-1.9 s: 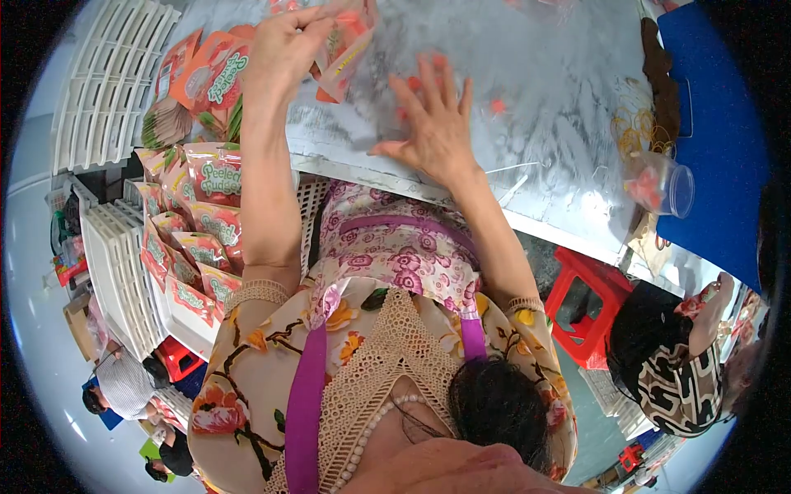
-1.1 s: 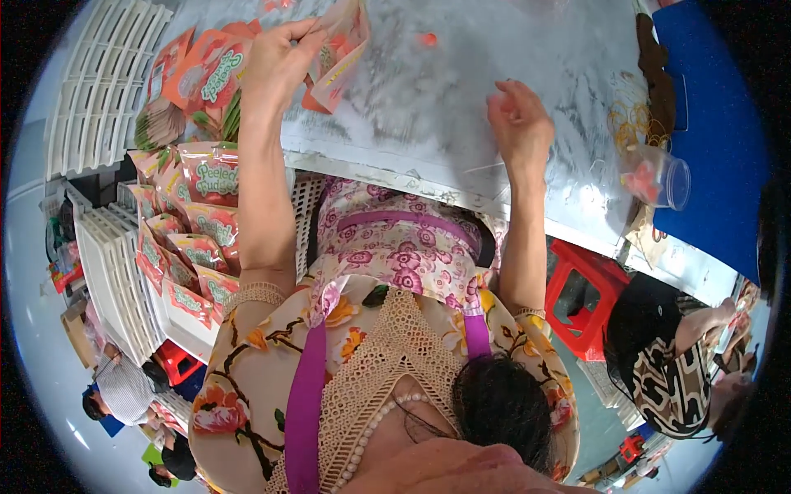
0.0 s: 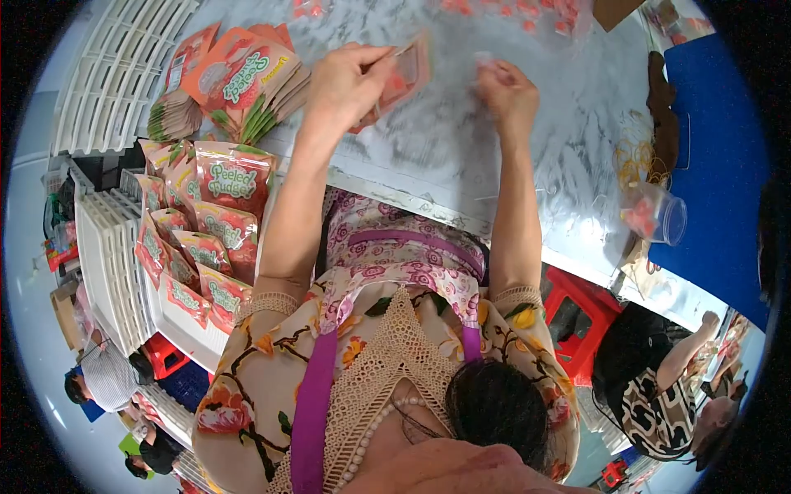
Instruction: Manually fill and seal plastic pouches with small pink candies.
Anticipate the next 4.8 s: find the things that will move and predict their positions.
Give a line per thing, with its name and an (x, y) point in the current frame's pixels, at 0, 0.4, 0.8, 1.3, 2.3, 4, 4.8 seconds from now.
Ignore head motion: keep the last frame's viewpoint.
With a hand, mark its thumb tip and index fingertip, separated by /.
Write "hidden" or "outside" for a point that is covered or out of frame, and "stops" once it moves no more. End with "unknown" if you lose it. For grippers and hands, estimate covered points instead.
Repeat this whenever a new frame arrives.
pink Peeled Fudge pouch: (395, 82) (426, 84) (425, 83) (434, 79) (440, 69) (388, 107) (359, 154)
handful of wrapped pink candies: (494, 72) (465, 56) (457, 51) (445, 73) hidden hidden hidden
left hand: (389, 60)/(389, 52) (418, 58)/(426, 55) (411, 67)/(421, 59) (411, 61)/(425, 42) (392, 37)/(396, 23) (393, 79)/(393, 66) (371, 120)/(366, 101)
right hand: (483, 65)/(487, 65) (491, 7)/(482, 13) (450, 40)/(461, 28) (474, 42)/(489, 21) (490, 88)/(490, 75) (429, 87)/(441, 63) (411, 112)/(417, 93)

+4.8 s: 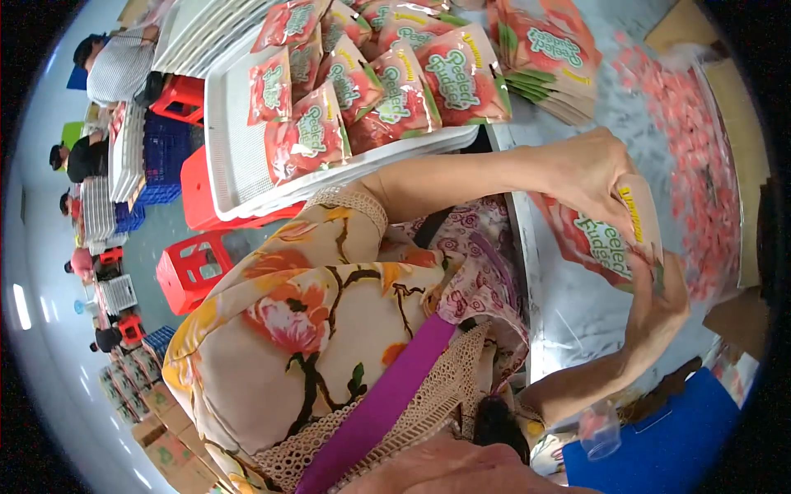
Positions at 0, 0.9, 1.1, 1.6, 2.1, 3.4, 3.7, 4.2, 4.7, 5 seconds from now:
pink Peeled Fudge pouch: (599, 235) (255, 157) (275, 134) (305, 125) stops
handful of wrapped pink candies: hidden hidden (697, 202) (647, 229) (624, 279) (595, 299) (592, 303) (592, 303) (592, 303) (593, 280)
left hand: (626, 233)/(634, 218) (243, 132)/(247, 129) (274, 105)/(280, 97) (565, 212)/(573, 209) (602, 243)/(616, 243) (582, 290)/(606, 283) (621, 220)/(640, 211) (606, 212)/(632, 200) (598, 225)/(638, 223) (578, 251)/(618, 243)
right hand: (636, 255)/(648, 253) (671, 197)/(681, 187) (696, 187)/(702, 181) (658, 206)/(661, 200) (642, 302)/(643, 287) (606, 318)/(617, 294) (612, 325)/(628, 297) (633, 280)/(646, 252) (636, 276)/(649, 249) (616, 287)/(629, 261)

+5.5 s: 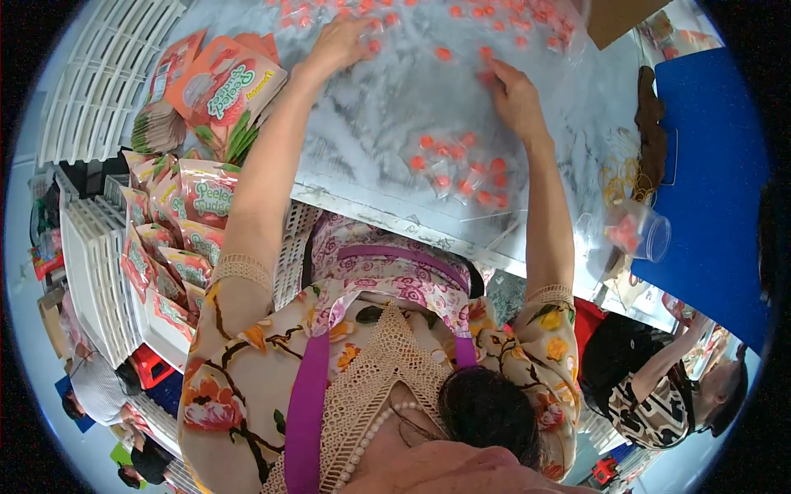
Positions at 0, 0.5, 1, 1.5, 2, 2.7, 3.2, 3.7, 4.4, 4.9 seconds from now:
pink Peeled Fudge pouch: (225, 86) (225, 86) (225, 86) (225, 86) (230, 85) (231, 83) (272, 90) (299, 84) (296, 94) (299, 82)
handful of wrapped pink candies: (462, 168) (462, 168) (462, 168) (450, 145) (450, 152) (450, 152) (450, 152) (450, 152) (450, 152) (457, 150)
left hand: (370, 53)/(375, 19) (374, 47)/(390, 15) (380, 67)/(405, 32) (389, 107)/(399, 70) (267, 120)/(256, 88) (252, 109)/(247, 96) (283, 122)/(278, 122) (296, 127)/(309, 109) (260, 103)/(281, 84) (276, 93)/(292, 65)
right hand: (506, 83)/(493, 57) (475, 62)/(458, 41) (465, 79)/(464, 49) (445, 107)/(434, 83) (474, 129)/(470, 107) (377, 166)/(364, 149) (318, 131)/(300, 117) (333, 156)/(325, 146) (370, 196)/(349, 162) (394, 146)/(403, 129)

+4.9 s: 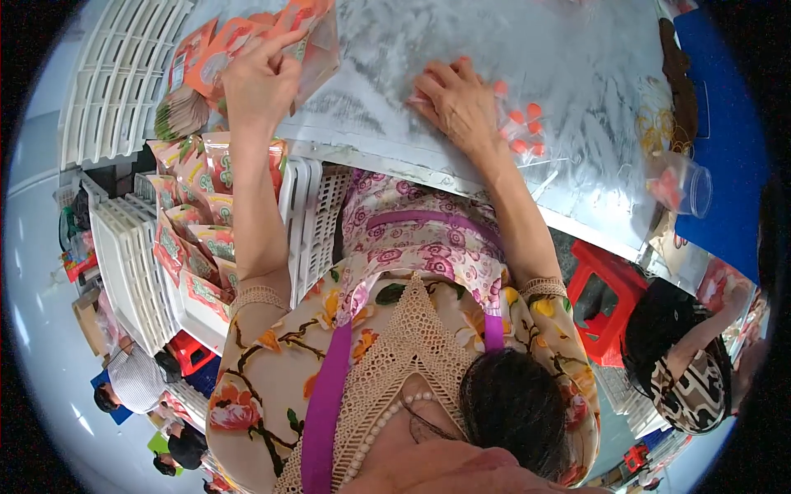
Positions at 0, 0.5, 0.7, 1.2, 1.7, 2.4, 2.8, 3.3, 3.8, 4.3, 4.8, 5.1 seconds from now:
pink Peeled Fudge pouch: (309, 47) (370, 56) (382, 63) (389, 68) (397, 59) (428, 76) (423, 80) (427, 80) (425, 82) (427, 63) (398, 65) (401, 64)
handful of wrapped pink candies: (482, 101) (508, 61) (478, 37) (452, 50) (422, 35) hidden hidden hidden hidden hidden hidden hidden
handful of wrapped pink candies: (524, 128) (524, 128) (524, 128) (524, 128) (524, 128) (556, 98) (507, 50) (487, 67) (463, 67) (458, 54) (428, 42) (430, 45)
few wrapped pink candies: hidden (471, 120) (471, 120) (471, 120) (471, 120) (471, 120) (471, 120) (471, 120) (471, 120) (471, 120) (465, 86) (490, 79)
left hand: (287, 60)/(299, 32) (391, 59)/(411, 31) (417, 52)/(433, 27) (419, 43)/(428, 24) (394, 32)/(415, 12) (428, 54)/(440, 36) (449, 52)/(465, 38) (452, 56)/(463, 31) (439, 60)/(461, 32) (425, 32)/(443, 6) (384, 27)/(398, 1) (392, 34)/(406, 4)
right hand: (417, 103)/(424, 86) (518, 37)/(507, 51) (519, 19)/(500, 25) (449, 38)/(459, 19) (470, 74)/(515, 33) (542, 79)/(536, 84) (502, 38)/(506, 30) (528, 52)/(538, 37) (485, 41)/(506, 18) (481, 56)/(487, 17) (437, 104)/(456, 60) (476, 77)/(490, 69)

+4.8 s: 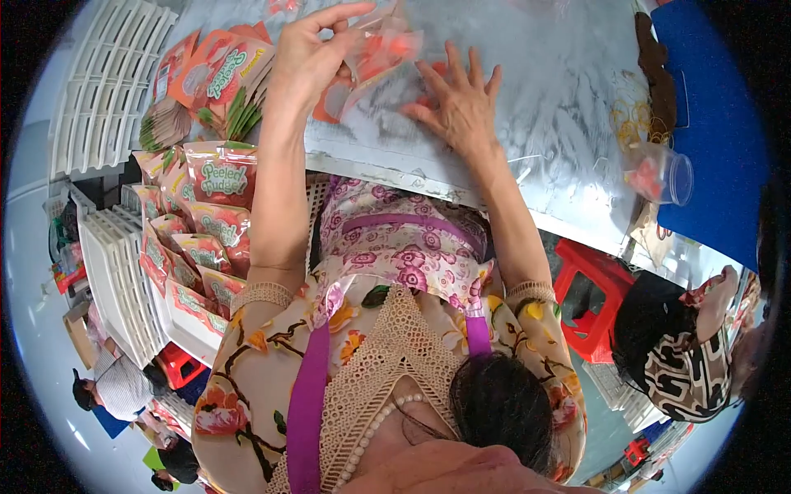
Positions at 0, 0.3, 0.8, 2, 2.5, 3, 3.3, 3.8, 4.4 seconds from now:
pink Peeled Fudge pouch: (368, 72) (369, 71) (400, 73) (411, 36) (403, 51) (398, 56) (386, 71) (346, 93) (308, 208)
handful of wrapped pink candies: (393, 47) (390, 49) (409, 29) hidden hidden hidden hidden hidden hidden
few wrapped pink candies: (435, 89) (460, 81) (443, 13) hidden hidden hidden hidden hidden hidden
left hand: (353, 34)/(366, 9) (359, 41)/(373, 12) (388, 40)/(402, 12) (350, 21)/(340, 0) (353, 28)/(361, 29) (340, 37)/(347, 29) (365, 57)/(367, 39) (345, 83)/(336, 68) (284, 192)/(271, 185)
right hand: (409, 108)/(427, 64) (448, 80)/(462, 71) outside (458, 61)/(460, 50) (476, 40)/(473, 43) (485, 42)/(485, 45) (463, 49)/(462, 50) (384, 67)/(384, 41) (291, 172)/(294, 145)

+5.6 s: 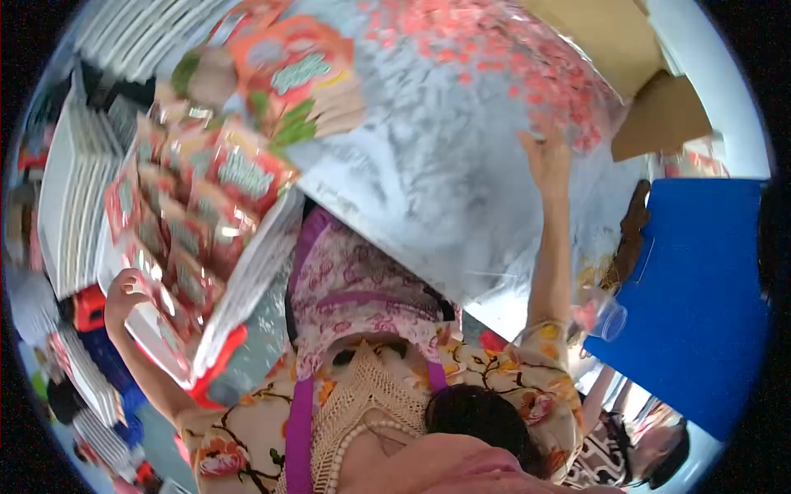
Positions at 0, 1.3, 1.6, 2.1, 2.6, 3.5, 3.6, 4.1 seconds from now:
large clear bag of pink candies: (513, 56) (562, 52) (554, 39) (545, 42) (564, 76) (549, 103) (535, 92) (525, 116)
brown cardboard box: (606, 43) (687, 114) (686, 100) (675, 78) (673, 104) (636, 86) stops
right hand: (522, 140)/(532, 121) (479, 115)/(480, 117) (579, 63)/(595, 45) (623, 74)/(624, 75) (620, 174)/(609, 175) (642, 175)/(640, 168) (632, 171)/(630, 167) (617, 220)/(628, 210)

